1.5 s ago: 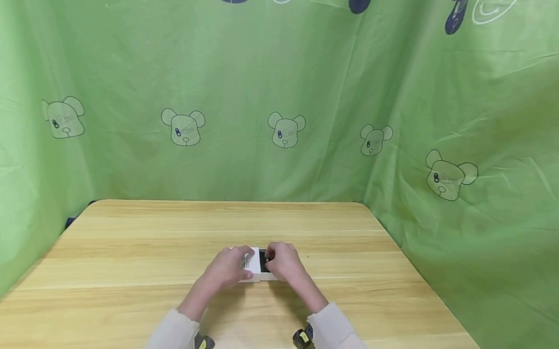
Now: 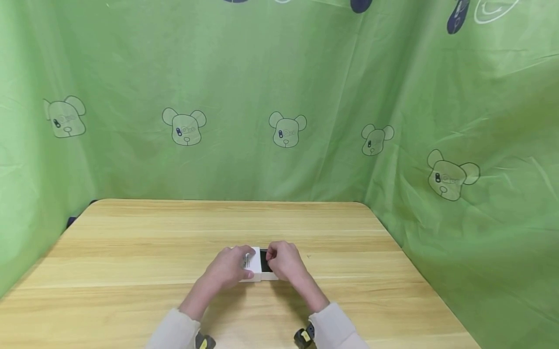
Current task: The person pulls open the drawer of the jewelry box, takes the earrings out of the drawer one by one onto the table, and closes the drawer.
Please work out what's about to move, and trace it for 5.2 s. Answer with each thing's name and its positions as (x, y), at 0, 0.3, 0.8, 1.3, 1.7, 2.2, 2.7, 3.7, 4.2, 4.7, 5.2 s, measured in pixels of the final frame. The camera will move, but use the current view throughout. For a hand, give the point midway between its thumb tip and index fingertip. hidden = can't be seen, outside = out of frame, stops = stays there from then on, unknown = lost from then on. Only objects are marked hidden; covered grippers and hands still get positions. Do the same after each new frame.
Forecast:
tiny earring: hidden hidden (270, 257) (276, 255) (283, 250) (297, 246) (308, 245) (312, 256) stops
right hand: (285, 261) (284, 259) (284, 257) (290, 252) (297, 247) (312, 243) (323, 242) (327, 253) (327, 256) (327, 255) (326, 250)

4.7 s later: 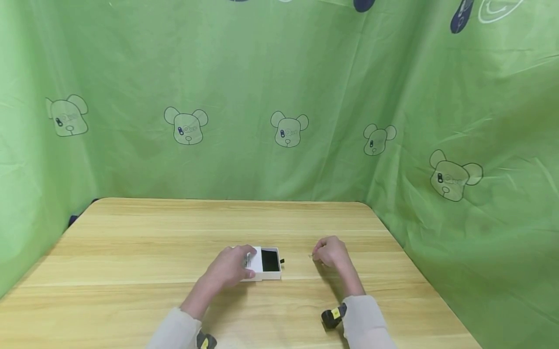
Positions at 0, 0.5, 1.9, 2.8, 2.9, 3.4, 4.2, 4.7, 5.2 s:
right hand: (328, 255) (327, 250) (300, 249) (292, 253) (292, 253) (289, 255) (283, 259) (278, 260) (273, 263)

